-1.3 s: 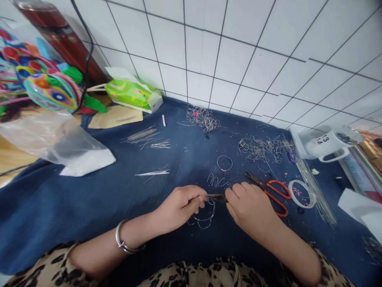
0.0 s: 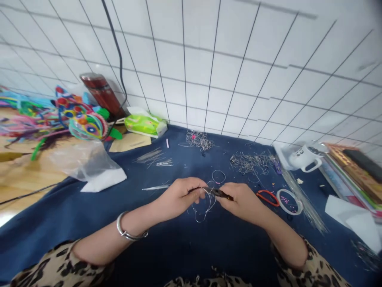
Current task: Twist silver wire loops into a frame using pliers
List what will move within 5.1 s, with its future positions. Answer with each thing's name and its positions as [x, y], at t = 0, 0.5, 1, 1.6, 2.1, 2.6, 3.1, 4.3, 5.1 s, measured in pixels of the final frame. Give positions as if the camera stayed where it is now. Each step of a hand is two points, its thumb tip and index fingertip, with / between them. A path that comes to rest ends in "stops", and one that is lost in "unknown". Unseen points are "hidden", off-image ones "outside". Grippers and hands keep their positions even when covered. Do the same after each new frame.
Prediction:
pliers with yellow handles: [222, 195] [238, 157] [228, 149] [231, 156] [231, 156] [231, 157] [228, 156] [225, 156] [223, 153]
looped silver wire frame: [203, 203] [219, 163] [210, 159] [211, 162] [213, 162] [214, 161] [212, 160] [209, 159] [208, 156]
left hand: [202, 190]/[207, 196] [221, 145]/[223, 151] [210, 146]/[213, 148] [211, 149]/[214, 153] [212, 151]/[216, 155] [212, 152]/[216, 154] [210, 150]/[212, 156] [208, 148]/[211, 154] [206, 147]/[208, 153]
right hand: [220, 197]/[226, 203] [232, 158]/[238, 166] [227, 151]/[225, 146] [233, 158]/[236, 160] [234, 159]/[237, 161] [235, 160]/[238, 162] [234, 159]/[236, 161] [232, 159]/[234, 163] [230, 155]/[231, 158]

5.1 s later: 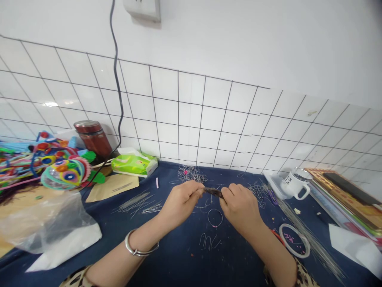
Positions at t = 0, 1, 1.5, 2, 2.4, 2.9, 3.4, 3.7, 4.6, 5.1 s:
pliers with yellow handles: [218, 193] [221, 198] [226, 199] [233, 200] [230, 199] [230, 199] [231, 193] [236, 195] [229, 220] [229, 223]
looped silver wire frame: [203, 199] [205, 203] [207, 200] [207, 200] [217, 212] [215, 210] [217, 208] [216, 213] [215, 230] [215, 230]
left hand: [200, 189]/[203, 196] [202, 191]/[206, 195] [205, 198]/[212, 195] [205, 197]/[210, 197] [213, 205]/[219, 209] [213, 202]/[218, 202] [216, 202]/[216, 208] [214, 200]/[216, 204] [211, 221]/[213, 222] [211, 224]/[211, 226]
right hand: [225, 195]/[226, 197] [220, 201]/[226, 206] [222, 204]/[234, 212] [227, 204]/[233, 209] [223, 204]/[224, 206] [225, 203]/[227, 207] [226, 196]/[224, 198] [233, 198]/[228, 197] [222, 223]/[222, 227] [224, 227]/[220, 225]

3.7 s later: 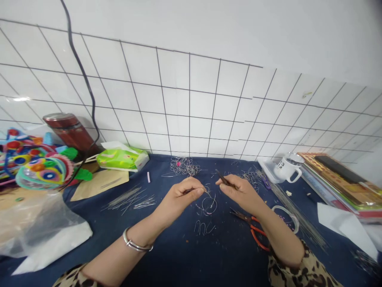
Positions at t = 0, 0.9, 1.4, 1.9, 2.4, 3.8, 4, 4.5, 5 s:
pliers with yellow handles: [227, 183] [220, 207] [221, 210] [221, 207] [220, 211] [221, 207] [220, 207] [219, 207] [218, 211]
looped silver wire frame: [205, 203] [207, 218] [206, 218] [206, 219] [207, 222] [204, 218] [204, 219] stops
left hand: [203, 190]/[205, 193] [202, 209]/[204, 210] [202, 212]/[202, 214] [202, 211]/[202, 214] [205, 215]/[205, 218] [201, 208]/[200, 209] [201, 208]/[200, 212] [203, 211]/[201, 216] [199, 207]/[197, 211]
right hand: [223, 187]/[219, 185] [214, 211]/[214, 215] [216, 214]/[211, 213] [215, 211]/[215, 215] [215, 213]/[217, 219] [213, 210]/[214, 215] [213, 211]/[214, 215] [212, 212]/[212, 215] [212, 215]/[213, 218]

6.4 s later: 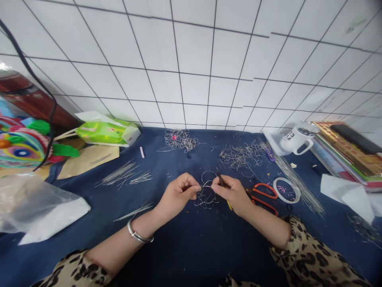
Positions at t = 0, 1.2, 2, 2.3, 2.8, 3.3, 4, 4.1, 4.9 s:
pliers with yellow handles: [223, 183] [220, 189] [219, 190] [219, 192] [219, 194] [220, 192] [220, 191] [221, 189] [222, 189]
looped silver wire frame: [205, 196] [205, 204] [203, 202] [203, 202] [203, 201] [204, 203] stops
left hand: [200, 187]/[198, 188] [200, 193]/[200, 197] [200, 191]/[198, 193] [200, 194]/[200, 195] [201, 195]/[199, 197] [205, 197]/[202, 199] [203, 194]/[200, 196] [202, 192]/[199, 194] [199, 190]/[199, 195]
right hand: [214, 186]/[215, 189] [214, 204]/[207, 188] [211, 198]/[213, 197] [210, 202]/[204, 191] [210, 206]/[212, 201] [208, 201]/[209, 196] [209, 200]/[212, 199] [210, 199]/[213, 197] [210, 193]/[214, 197]

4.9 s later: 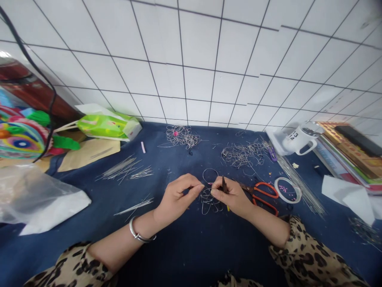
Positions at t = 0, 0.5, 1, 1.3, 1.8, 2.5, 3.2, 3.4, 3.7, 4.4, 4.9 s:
pliers with yellow handles: [224, 187] [224, 187] [225, 185] [227, 180] [227, 179] [225, 188] [208, 190] [207, 191] [214, 191] [209, 198] [207, 196]
looped silver wire frame: [208, 199] [208, 198] [208, 196] [202, 192] [192, 195] [175, 200] [174, 203] [175, 204] [180, 204] [185, 203] [188, 201]
left hand: [201, 187]/[201, 193] [201, 189]/[203, 194] [199, 178]/[203, 184] [195, 174]/[197, 180] [190, 176]/[191, 182] [176, 173]/[178, 180] [179, 176]/[182, 181] [182, 178]/[183, 183] [184, 180]/[186, 184] [187, 186]/[188, 189] [184, 188]/[187, 193]
right hand: [212, 191]/[216, 195] [212, 191]/[216, 195] [213, 186]/[214, 189] [219, 177]/[214, 176] [221, 175]/[215, 181] [221, 182]/[218, 191] [198, 199]/[215, 193] [199, 200]/[217, 193] [202, 201]/[220, 195] [198, 207]/[215, 199] [198, 206]/[214, 199]

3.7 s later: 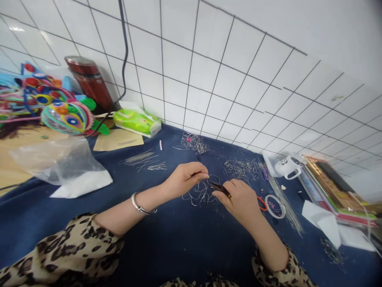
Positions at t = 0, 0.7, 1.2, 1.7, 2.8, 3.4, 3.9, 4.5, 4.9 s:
pliers with yellow handles: [223, 189] [218, 193] [217, 192] [215, 192] [220, 186] stops
looped silver wire frame: [201, 191] [202, 192] [205, 191] [205, 191] [211, 186] stops
left hand: [208, 175]/[206, 178] [209, 178]/[208, 182] [208, 179]/[208, 184] [207, 181]/[207, 185] [208, 178]/[210, 181] stops
right hand: [215, 194]/[226, 193] [211, 197]/[221, 196] [211, 197]/[221, 196] [210, 196]/[219, 197] [216, 190]/[225, 192] stops

